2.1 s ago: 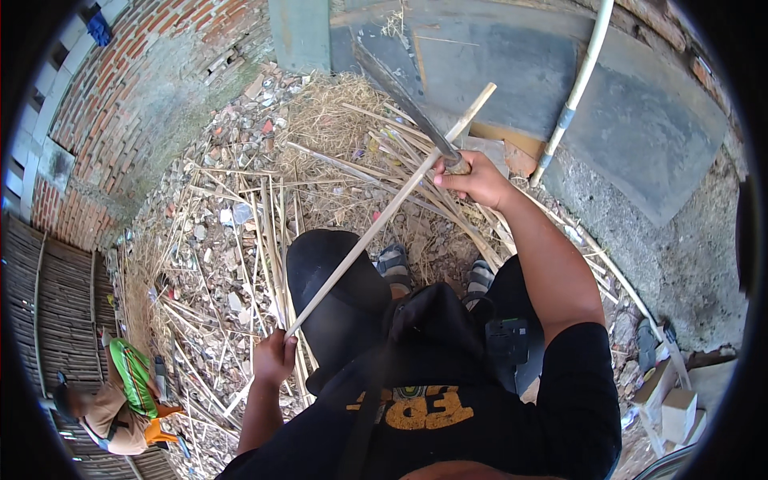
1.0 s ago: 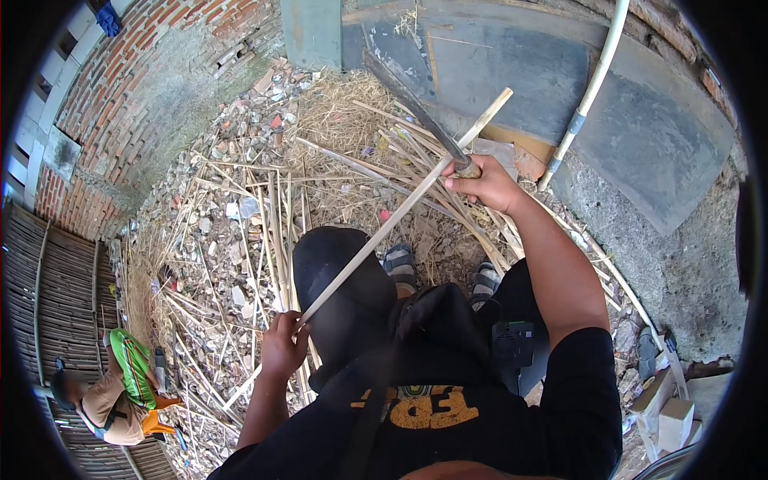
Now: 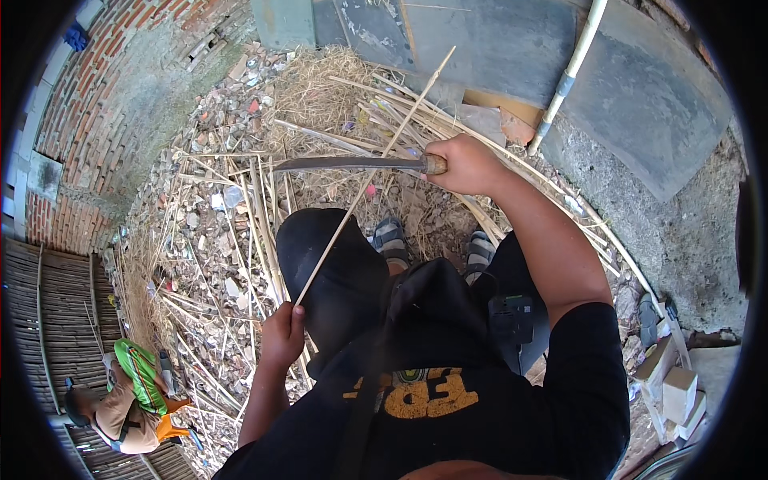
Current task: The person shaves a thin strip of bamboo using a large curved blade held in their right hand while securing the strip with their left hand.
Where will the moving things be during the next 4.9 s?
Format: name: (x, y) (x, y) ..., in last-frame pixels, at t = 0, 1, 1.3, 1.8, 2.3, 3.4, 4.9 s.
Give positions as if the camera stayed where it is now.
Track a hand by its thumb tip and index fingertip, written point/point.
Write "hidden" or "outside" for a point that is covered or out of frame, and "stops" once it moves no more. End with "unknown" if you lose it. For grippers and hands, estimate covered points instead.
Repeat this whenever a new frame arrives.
large curved machete with wooden handle: (365, 162) (372, 167) (369, 183) (368, 182) (368, 184) stops
right hand: (428, 180)/(428, 162) (433, 181)/(434, 164) (429, 192)/(431, 173) stops

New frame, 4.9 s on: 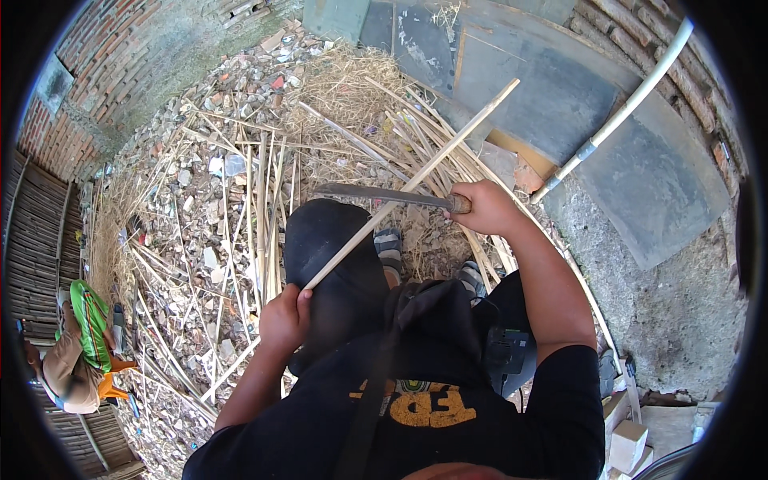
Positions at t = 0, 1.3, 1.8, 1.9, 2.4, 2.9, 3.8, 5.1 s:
large curved machete with wooden handle: (396, 196) (405, 170) (404, 187) (405, 186) (396, 191) (401, 184) (407, 162) (402, 176)
long thin bamboo strip: (362, 233) (372, 176) (370, 193) (372, 193) (383, 220) (383, 213) (376, 212) (372, 208)
left hand: (307, 291)/(296, 303) (293, 225)/(284, 241) (301, 247)/(290, 263) (303, 253)/(291, 268) (310, 283)/(298, 295) (311, 274)/(299, 291) (305, 270)/(292, 287) (305, 274)/(291, 292)
right hand: (448, 215)/(456, 201) (450, 206)/(458, 193) (452, 219)/(458, 205) (454, 219)/(461, 205) (448, 225)/(457, 207) (457, 214)/(458, 200) (464, 203)/(457, 185) (462, 204)/(458, 191)

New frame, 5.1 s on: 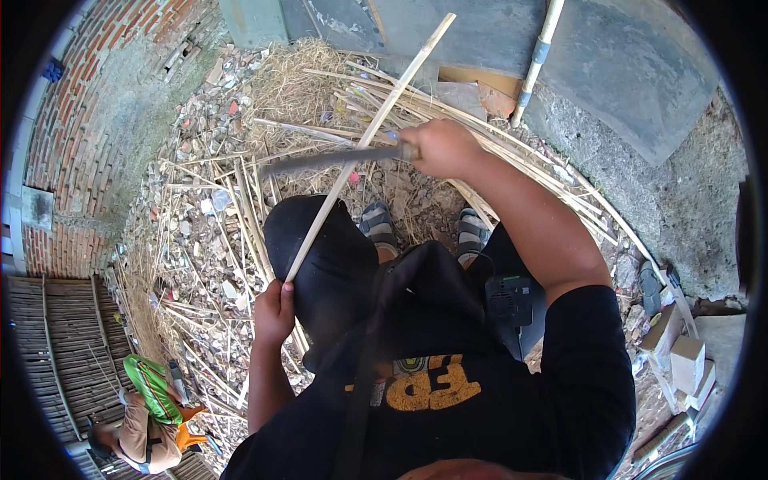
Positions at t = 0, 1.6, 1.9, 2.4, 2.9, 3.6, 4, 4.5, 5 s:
large curved machete with wooden handle: (346, 156) (397, 113) (389, 88) (368, 129) (366, 128) (388, 118) (353, 150) (414, 97) (411, 92)
right hand: (418, 160)/(410, 147) (439, 135)/(437, 127) (447, 123)/(447, 108) (442, 145)/(438, 132) (436, 148)/(431, 134) (440, 144)/(434, 130) (426, 163)/(426, 154) (446, 134)/(442, 121) (440, 128)/(441, 113)

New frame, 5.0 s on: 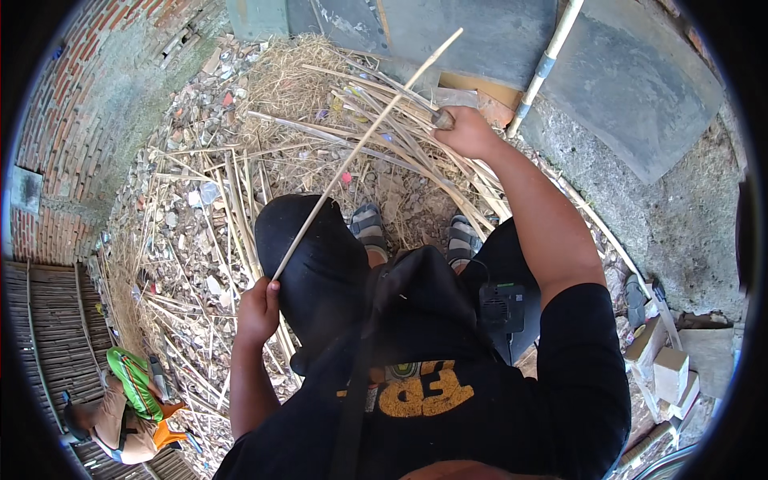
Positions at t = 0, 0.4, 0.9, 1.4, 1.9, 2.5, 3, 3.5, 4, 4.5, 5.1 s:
large curved machete with wooden handle: (408, 96) (416, 104) (400, 108) (375, 107) (372, 105) (370, 106) (371, 118) (350, 152) (340, 163) (344, 159) (371, 101)
long thin bamboo strip: (324, 197) (323, 214) (325, 200) (327, 194) (328, 190) (326, 192) (323, 200) (322, 203) (327, 205) (325, 196) (329, 207)
left hand: (275, 280)/(272, 295) (281, 276)/(278, 288) (274, 280)/(272, 295) (273, 280)/(270, 292) (272, 278)/(270, 293) (272, 280)/(269, 296) (267, 288)/(265, 305) (276, 292)/(270, 307) (273, 291)/(267, 307) (273, 281)/(269, 299) (265, 312)/(260, 329)
right hand: (435, 134)/(436, 119) (439, 138)/(443, 124) (431, 142)/(437, 129) (430, 146)/(435, 131) (428, 144)/(433, 129) (425, 143)/(431, 127) (424, 149)/(434, 136) (425, 164)/(417, 146) (416, 164)/(412, 154) (414, 167)/(412, 163) (416, 159)/(420, 152)

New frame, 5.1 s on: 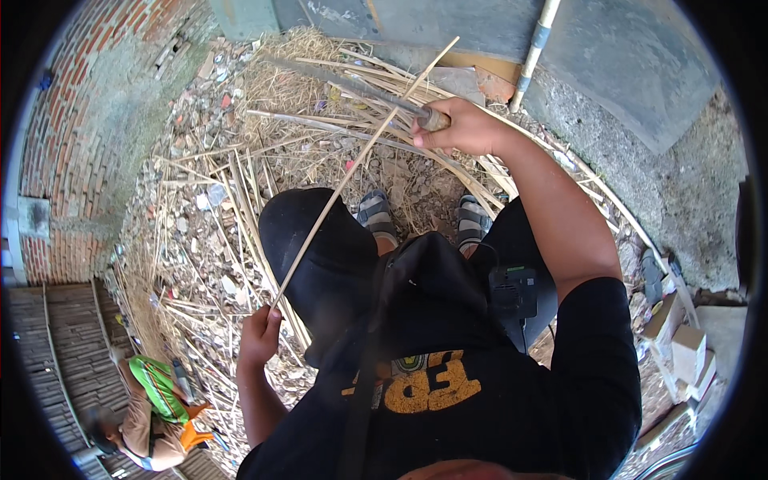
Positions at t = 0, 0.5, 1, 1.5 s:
large curved machete with wooden handle: (362, 89) (413, 45) (410, 44) (392, 100)
left hand: (277, 308)/(273, 325) (275, 307)/(263, 322) (294, 276)/(278, 265) (285, 287)/(281, 299)
right hand: (415, 143)/(419, 135) (424, 111)/(420, 105) (417, 115)/(411, 105) (416, 136)/(419, 124)

